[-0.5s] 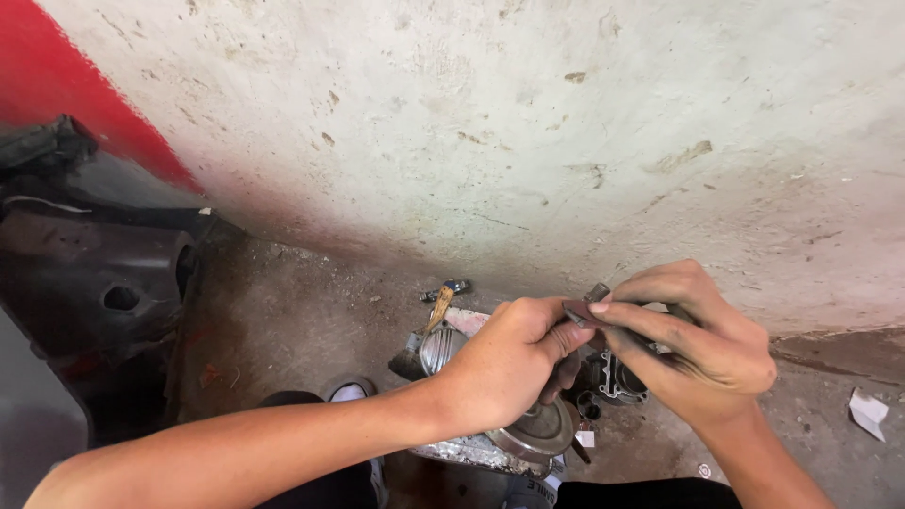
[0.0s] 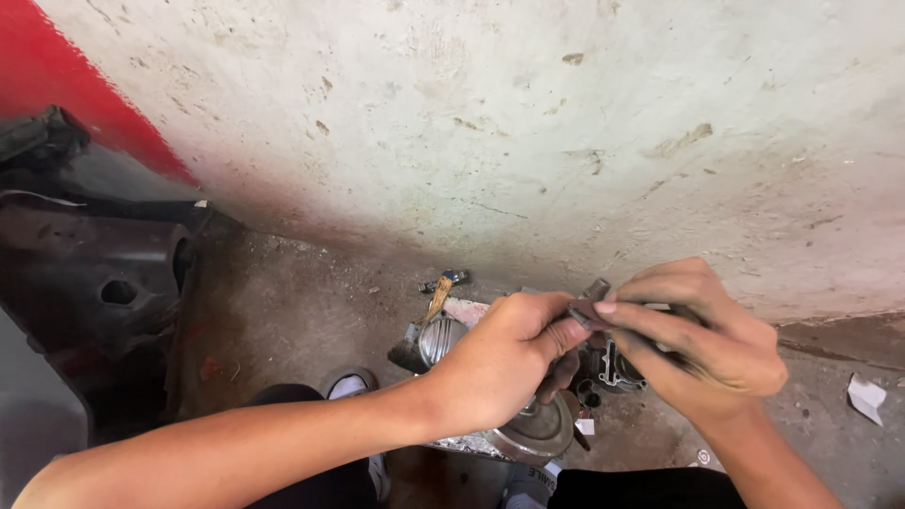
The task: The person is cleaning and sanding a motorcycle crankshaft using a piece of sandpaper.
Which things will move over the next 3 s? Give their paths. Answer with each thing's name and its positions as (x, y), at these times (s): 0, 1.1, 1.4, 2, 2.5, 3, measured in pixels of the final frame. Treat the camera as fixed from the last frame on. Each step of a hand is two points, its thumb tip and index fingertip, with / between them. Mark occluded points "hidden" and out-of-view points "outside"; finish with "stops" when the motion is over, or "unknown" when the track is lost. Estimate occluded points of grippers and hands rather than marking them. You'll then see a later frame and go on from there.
metal motorcycle crankshaft: (552, 390) (542, 387) (540, 384) (539, 373) (530, 371) (530, 372)
small dark piece of sandpaper: (585, 314) (595, 305) (586, 307) (600, 293) (588, 289) (597, 287)
left hand: (588, 320)/(592, 348) (578, 314)/(577, 345) (581, 318)/(564, 328) (577, 308)/(560, 322) (571, 304)/(564, 308) (579, 316)/(565, 314)
right hand: (608, 317)/(614, 296) (623, 289)/(618, 280) (616, 309)/(611, 304) (620, 298)/(625, 282) (634, 305)/(606, 287) (618, 301)/(612, 288)

